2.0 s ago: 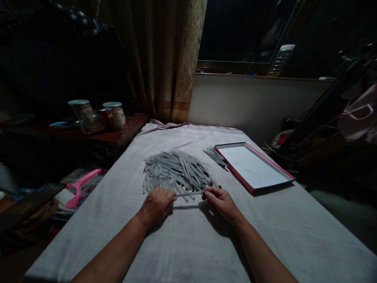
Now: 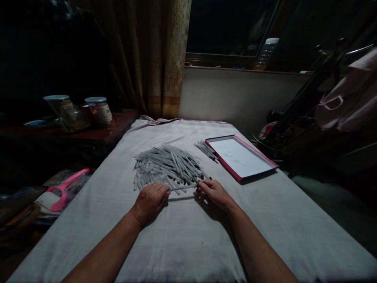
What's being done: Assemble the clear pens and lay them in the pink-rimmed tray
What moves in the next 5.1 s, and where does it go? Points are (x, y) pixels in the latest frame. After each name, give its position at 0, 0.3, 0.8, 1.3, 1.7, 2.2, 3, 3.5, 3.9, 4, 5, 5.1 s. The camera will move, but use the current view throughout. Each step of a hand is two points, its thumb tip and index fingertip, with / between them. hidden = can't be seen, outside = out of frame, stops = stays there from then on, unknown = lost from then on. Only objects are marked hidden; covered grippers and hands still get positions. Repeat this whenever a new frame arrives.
clear pen with black end: (183, 188) (179, 181) (182, 185) (180, 183) (162, 177) (186, 179) (189, 166) (187, 161) (205, 149) (205, 150) (199, 147) (199, 147)
left hand: (169, 193)/(168, 192) (167, 192)/(169, 186) (166, 190)/(168, 186) (162, 187)/(165, 184) (154, 180)/(155, 176) (174, 182)/(176, 179) (156, 172)/(156, 182) (162, 173)/(165, 168) (160, 171)/(164, 168) (161, 171)/(165, 168) (168, 178)/(169, 178) (168, 178)/(169, 178)
right hand: (194, 184)/(197, 190) (202, 180)/(202, 178) (202, 184)/(198, 182) (199, 182)/(200, 189) (206, 164)/(204, 169) (196, 170)/(196, 188) (200, 173)/(198, 175) (193, 168)/(192, 169) (213, 159)/(216, 158) (215, 161)/(219, 161) (194, 175)/(196, 187) (194, 175)/(193, 185)

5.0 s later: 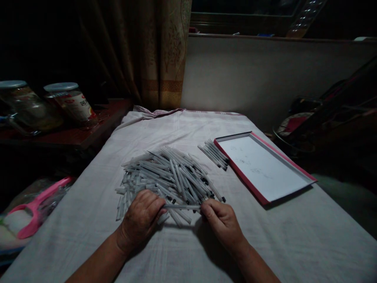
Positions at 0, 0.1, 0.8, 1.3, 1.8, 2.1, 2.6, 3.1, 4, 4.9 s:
clear pen with black end: (183, 207) (182, 207) (182, 206) (181, 205) (182, 206) (184, 207) (186, 208) (186, 209) (168, 195) (189, 213)
left hand: (164, 209)/(166, 206) (164, 211)/(166, 207) (164, 208)/(165, 206) (164, 209)/(165, 205) (165, 209)/(165, 205) (166, 211)/(165, 212) (168, 214)/(170, 208) (164, 209)/(164, 209) (153, 199)/(153, 193) (170, 217)/(176, 209)
right hand: (203, 205)/(205, 221) (202, 206)/(201, 219) (201, 207)/(197, 203) (201, 205)/(198, 202) (201, 204)/(198, 207) (205, 206)/(201, 205) (206, 202)/(204, 201) (212, 202)/(210, 201) (223, 195)/(223, 202) (202, 202)/(202, 222)

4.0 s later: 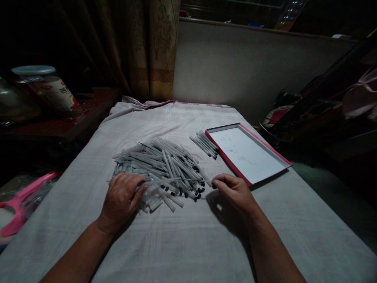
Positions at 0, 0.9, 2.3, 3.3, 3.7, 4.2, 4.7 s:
clear pen with black end: (160, 182) (181, 195) (201, 147) (204, 149) stops
left hand: (146, 186)/(146, 182) (163, 202)/(169, 194) (146, 185)/(153, 176) (151, 191)/(154, 181) (158, 198)/(157, 197) (158, 199)/(157, 200) (159, 200)/(157, 201)
right hand: (212, 180)/(212, 186) (193, 186)/(194, 205) (210, 160)/(209, 154) (191, 194)/(190, 198) (195, 192)/(194, 191) (196, 191)/(193, 191) (195, 194)/(193, 188)

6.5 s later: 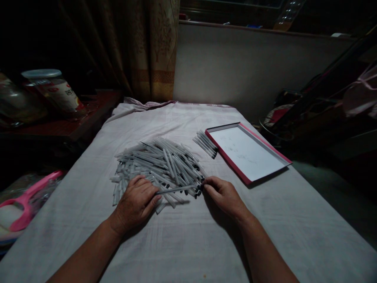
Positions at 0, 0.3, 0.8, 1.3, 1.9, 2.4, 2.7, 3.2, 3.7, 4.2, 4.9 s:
clear pen with black end: (177, 189) (178, 192) (150, 175) (175, 180) (177, 194) (173, 164) (183, 149) (202, 149) (205, 147) stops
clear pen with black end: hidden hidden hidden hidden hidden hidden hidden hidden (174, 185) (170, 193) (169, 191)
left hand: (159, 196)/(159, 195) (160, 197)/(159, 197) (139, 181)/(144, 174) (154, 191)/(159, 185) (153, 197)/(154, 200) (151, 184)/(156, 173) (148, 184)/(153, 175) (149, 184)/(154, 176) (151, 188)/(156, 177) (149, 197)/(153, 194) (150, 197)/(152, 194)
right hand: (205, 185)/(201, 188) (198, 189)/(193, 191) (221, 169)/(220, 170) (205, 178)/(202, 185) (199, 189)/(198, 195) (182, 171)/(178, 170) (191, 155)/(189, 156) (212, 158)/(212, 159) (192, 190)/(191, 194) (192, 192)/(187, 192) (188, 192)/(185, 186)

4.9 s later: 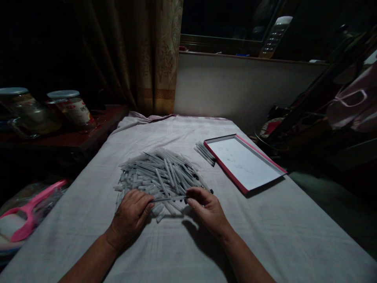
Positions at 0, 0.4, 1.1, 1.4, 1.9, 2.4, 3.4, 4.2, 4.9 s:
clear pen with black end: (170, 199) (170, 200) (171, 201) (172, 201) (165, 196) (173, 199) (164, 195) (203, 174) (205, 159)
left hand: (152, 205)/(154, 202) (153, 204)/(154, 203) (154, 206)/(155, 204) (154, 210)/(159, 203) (150, 205)/(154, 198) (151, 206)/(154, 199) (147, 203)/(149, 196) (145, 193)/(149, 184) (142, 193)/(146, 183)
right hand: (188, 200)/(185, 194) (188, 199)/(184, 197) (189, 198)/(187, 199) (191, 197)/(189, 196) (187, 203)/(184, 204) (193, 194)/(192, 196) (177, 182)/(178, 198) (217, 183)/(214, 180) (215, 171)/(214, 165)

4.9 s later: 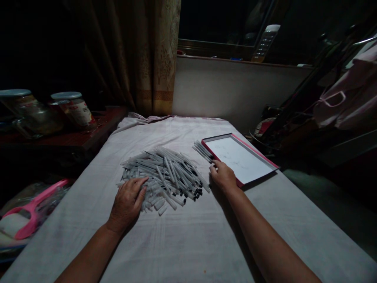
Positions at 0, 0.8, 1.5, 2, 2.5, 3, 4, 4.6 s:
clear pen with black end: hidden (181, 181) (174, 196) (175, 193) (175, 196) stops
left hand: (145, 188)/(148, 178) (151, 193)/(154, 180) (158, 201)/(156, 204) (159, 202)/(158, 202) (160, 203)/(159, 202) (160, 204)/(159, 205) (160, 204)/(157, 209) (160, 204)/(162, 204)
right hand: (213, 167)/(212, 162) (196, 184)/(196, 188) (191, 190)/(189, 192) (190, 190)/(190, 194) (190, 190)/(192, 200) (191, 188)/(194, 199) (191, 195)/(191, 195) (192, 194)/(192, 193)

